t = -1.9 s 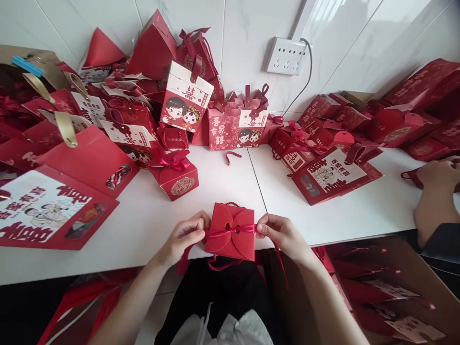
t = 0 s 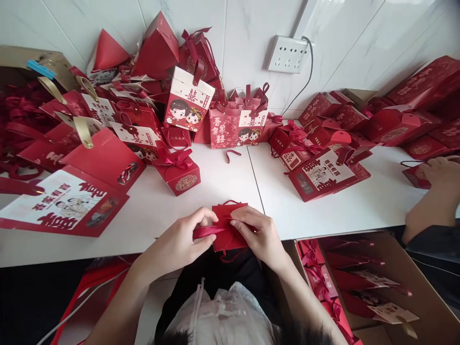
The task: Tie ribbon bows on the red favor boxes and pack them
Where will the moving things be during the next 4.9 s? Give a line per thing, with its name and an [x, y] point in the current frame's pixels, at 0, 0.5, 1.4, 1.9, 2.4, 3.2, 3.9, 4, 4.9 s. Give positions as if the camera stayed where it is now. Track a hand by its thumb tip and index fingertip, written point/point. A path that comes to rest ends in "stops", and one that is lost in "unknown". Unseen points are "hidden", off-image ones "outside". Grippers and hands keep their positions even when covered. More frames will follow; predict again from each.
red satin ribbon: [221, 227] [227, 226] [230, 224] [228, 223] [229, 221] [231, 222] [229, 228] stops
left hand: [212, 233]/[215, 226] [219, 231]/[221, 238] [229, 210]/[231, 213] [223, 223]/[228, 225] [229, 225]/[232, 227] [226, 215]/[231, 225] [220, 241]/[217, 244] [221, 240]/[217, 244] [214, 230]/[209, 238]
right hand: [234, 222]/[226, 221] [235, 220]/[229, 214] [235, 223]/[239, 212] [233, 223]/[235, 220] [236, 220]/[235, 219] [242, 227]/[236, 226] [254, 239]/[246, 234] [251, 238]/[250, 235] [240, 236]/[244, 241]

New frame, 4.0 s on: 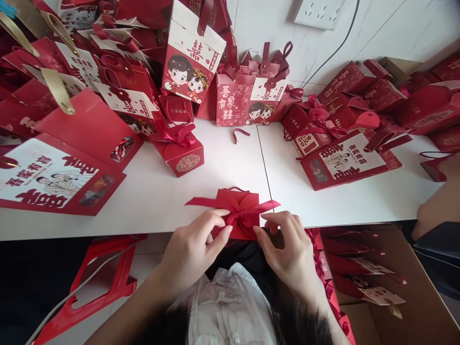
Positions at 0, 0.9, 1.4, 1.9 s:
left hand: [226, 229]/[222, 232] [218, 217]/[212, 225] [215, 216]/[210, 221] [215, 215]/[205, 222]
right hand: [259, 227]/[258, 225] [247, 224]/[251, 229] [250, 228]/[261, 229] [254, 216]/[262, 231]

